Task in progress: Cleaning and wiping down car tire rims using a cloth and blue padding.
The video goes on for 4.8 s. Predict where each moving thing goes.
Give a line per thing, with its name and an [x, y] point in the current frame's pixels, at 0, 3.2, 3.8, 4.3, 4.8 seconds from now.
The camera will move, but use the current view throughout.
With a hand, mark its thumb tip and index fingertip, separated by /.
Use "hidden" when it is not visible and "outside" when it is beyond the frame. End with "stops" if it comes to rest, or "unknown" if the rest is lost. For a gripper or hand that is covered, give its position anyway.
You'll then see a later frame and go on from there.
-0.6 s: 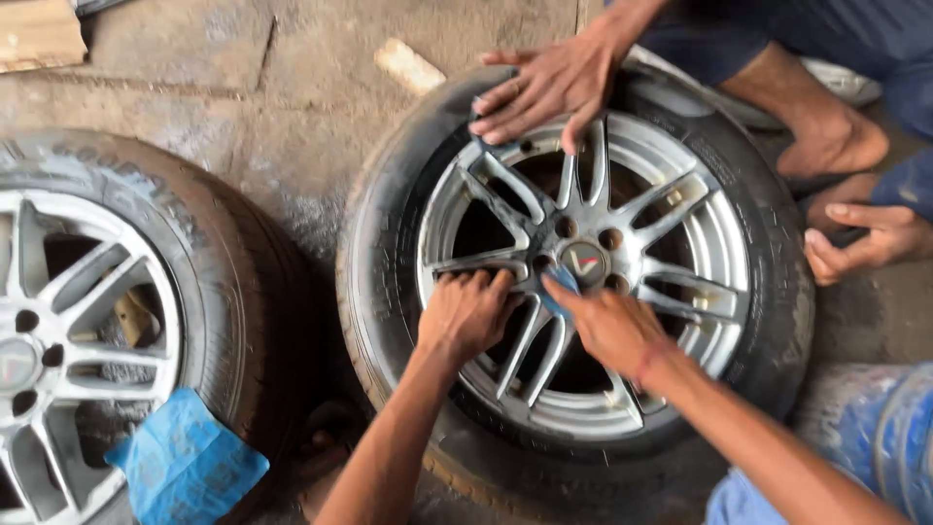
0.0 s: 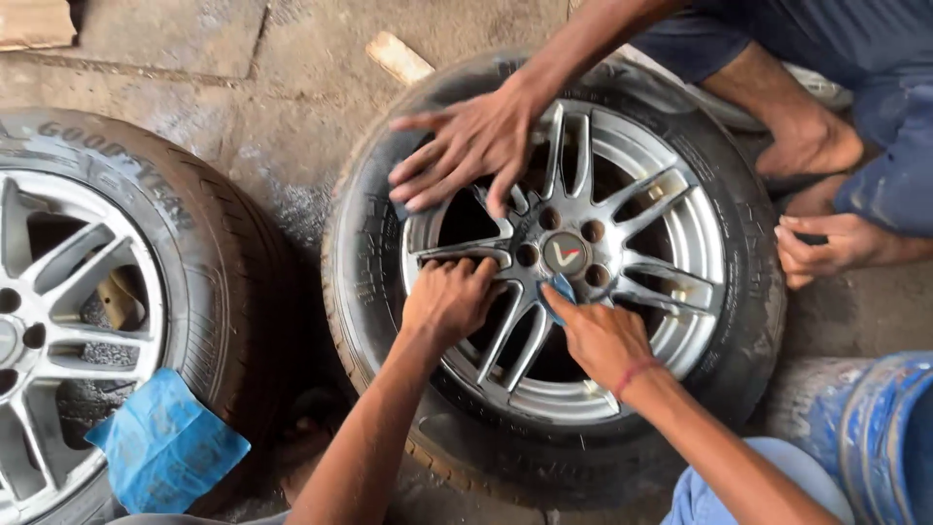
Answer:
small folded blue scrubbing pad: [560, 292] [489, 311] hidden hidden hidden
right hand: [568, 318]/[542, 278] [525, 340]/[485, 308] [520, 398]/[517, 383] [525, 402]/[536, 386] [519, 384]/[523, 383]

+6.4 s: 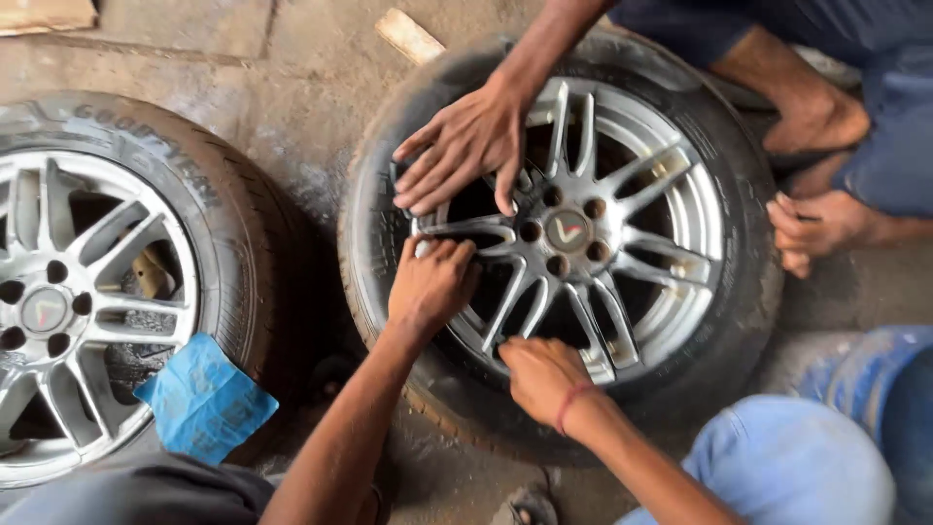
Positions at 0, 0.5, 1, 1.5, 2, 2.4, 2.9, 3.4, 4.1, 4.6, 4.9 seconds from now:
small folded blue scrubbing pad: [500, 344] [479, 343] [453, 352] [418, 299] [425, 306] [432, 259] [400, 253] [473, 298] [573, 359] [512, 361] [482, 341]
left hand: [470, 260]/[467, 243] [391, 229]/[357, 203] [386, 231]/[366, 202] [377, 235]/[365, 207] [373, 233]/[361, 207] [369, 232]/[354, 207] [370, 236]/[353, 209] [371, 233]/[353, 209] [374, 231]/[355, 206] [380, 227]/[361, 201] [450, 272]/[448, 240]
right hand: [518, 364]/[514, 362] [490, 378]/[475, 351] [458, 353]/[451, 304] [439, 321]/[433, 276] [433, 316]/[429, 277] [428, 269]/[437, 272] [418, 265]/[417, 261] [488, 327]/[485, 322] [569, 400]/[557, 375] [507, 380]/[504, 354] [491, 358]/[495, 345]

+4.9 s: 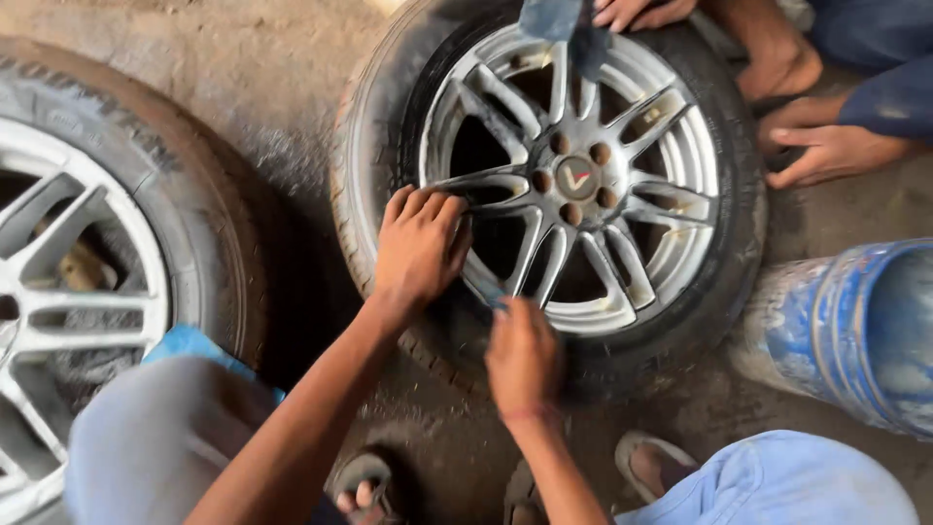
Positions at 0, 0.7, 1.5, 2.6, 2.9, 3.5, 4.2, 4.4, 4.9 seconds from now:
small folded blue scrubbing pad: [499, 305] [570, 302] [657, 277] [645, 291] [633, 287] [630, 279] [625, 283] [622, 280] [681, 254]
left hand: [458, 236]/[453, 203] [482, 241]/[463, 210] [487, 236]/[460, 208] [482, 229]/[460, 201] [484, 227]/[462, 199] [473, 229]/[460, 196] [473, 230]/[460, 202] [476, 232]/[462, 206] [484, 234]/[465, 206]
right hand: [511, 321]/[513, 307] [570, 320]/[582, 316] [641, 301]/[637, 277] [662, 336]/[635, 295] [651, 335]/[627, 292] [642, 339]/[626, 296] [630, 339]/[618, 297] [633, 333]/[618, 299] [677, 260]/[682, 271]

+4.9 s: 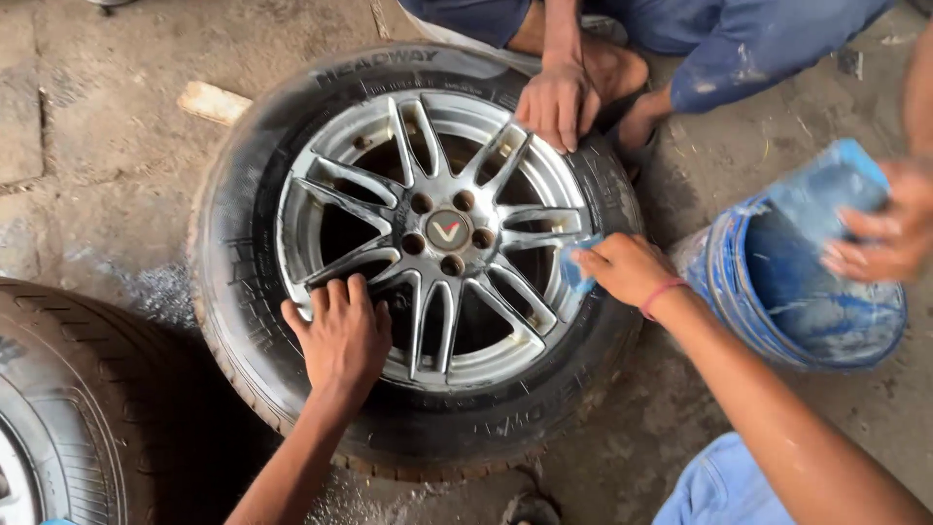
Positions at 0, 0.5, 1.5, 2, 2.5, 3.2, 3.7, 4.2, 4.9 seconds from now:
small folded blue scrubbing pad: [579, 265] [576, 264] hidden hidden hidden [373, 245] [365, 242] [356, 260] [367, 270]
left hand: [383, 306]/[356, 285] [385, 305]/[358, 291] [383, 298]/[372, 292] [398, 290]/[383, 275] [390, 280]/[379, 269] [349, 292]/[326, 254] [344, 283]/[323, 240] [311, 295]/[306, 278] [303, 292]/[293, 269]
right hand: [575, 272]/[586, 280] [570, 266]/[586, 244] [592, 136]/[574, 153] [610, 121]/[591, 149] [698, 173]/[677, 176] [382, 248]/[369, 231] [383, 249]/[382, 230] [371, 268]/[364, 250] [373, 266]/[370, 253]

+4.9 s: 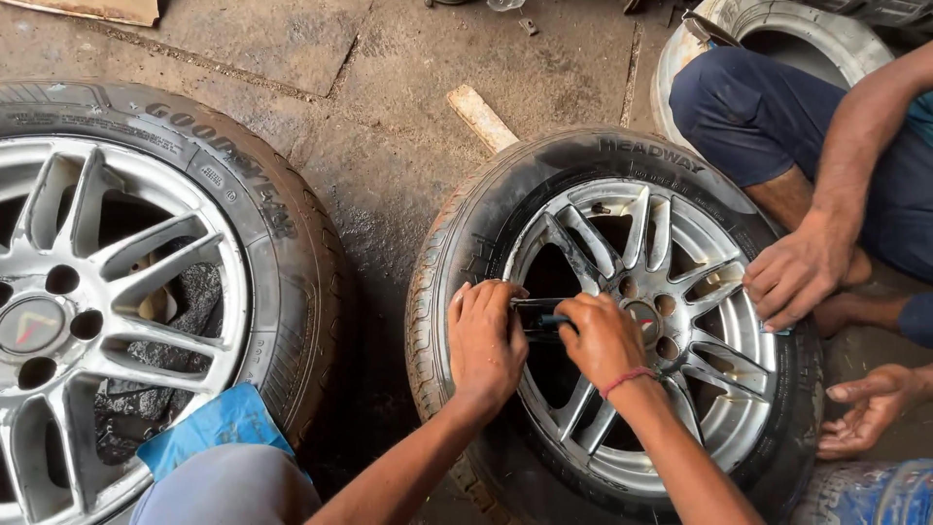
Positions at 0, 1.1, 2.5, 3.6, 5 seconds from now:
small folded blue scrubbing pad: [551, 321] [535, 354] hidden [538, 283] hidden
left hand: [512, 315]/[519, 293] [523, 321]/[528, 310] [540, 310]/[538, 302] [508, 313]/[550, 290] [525, 337]/[561, 291]
right hand: [560, 321]/[562, 308] [554, 369]/[551, 352] [556, 392]/[595, 375] [561, 387]/[605, 369] [557, 391]/[602, 368]

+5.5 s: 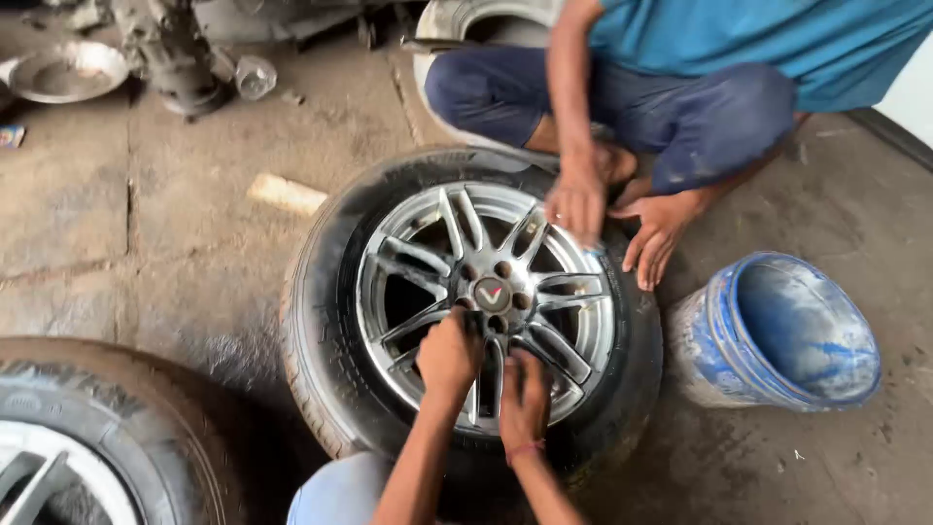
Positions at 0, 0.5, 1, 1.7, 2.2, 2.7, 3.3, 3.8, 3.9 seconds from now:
small folded blue scrubbing pad: hidden [528, 311] hidden hidden hidden [468, 298] [480, 299] hidden hidden
left hand: [465, 324]/[457, 313] [464, 399]/[449, 379] [503, 420]/[464, 379] [508, 426]/[459, 381] [507, 427]/[458, 381] [508, 420]/[460, 374] [513, 416]/[465, 371] [515, 421]/[466, 376] [512, 425]/[465, 378]
right hand: [485, 368]/[502, 351] [522, 318]/[529, 314] [489, 330]/[475, 318] [476, 338]/[461, 315] [489, 347]/[475, 326] [492, 309]/[477, 294] [494, 318]/[473, 311] [470, 296]/[469, 301] [462, 296]/[462, 301]

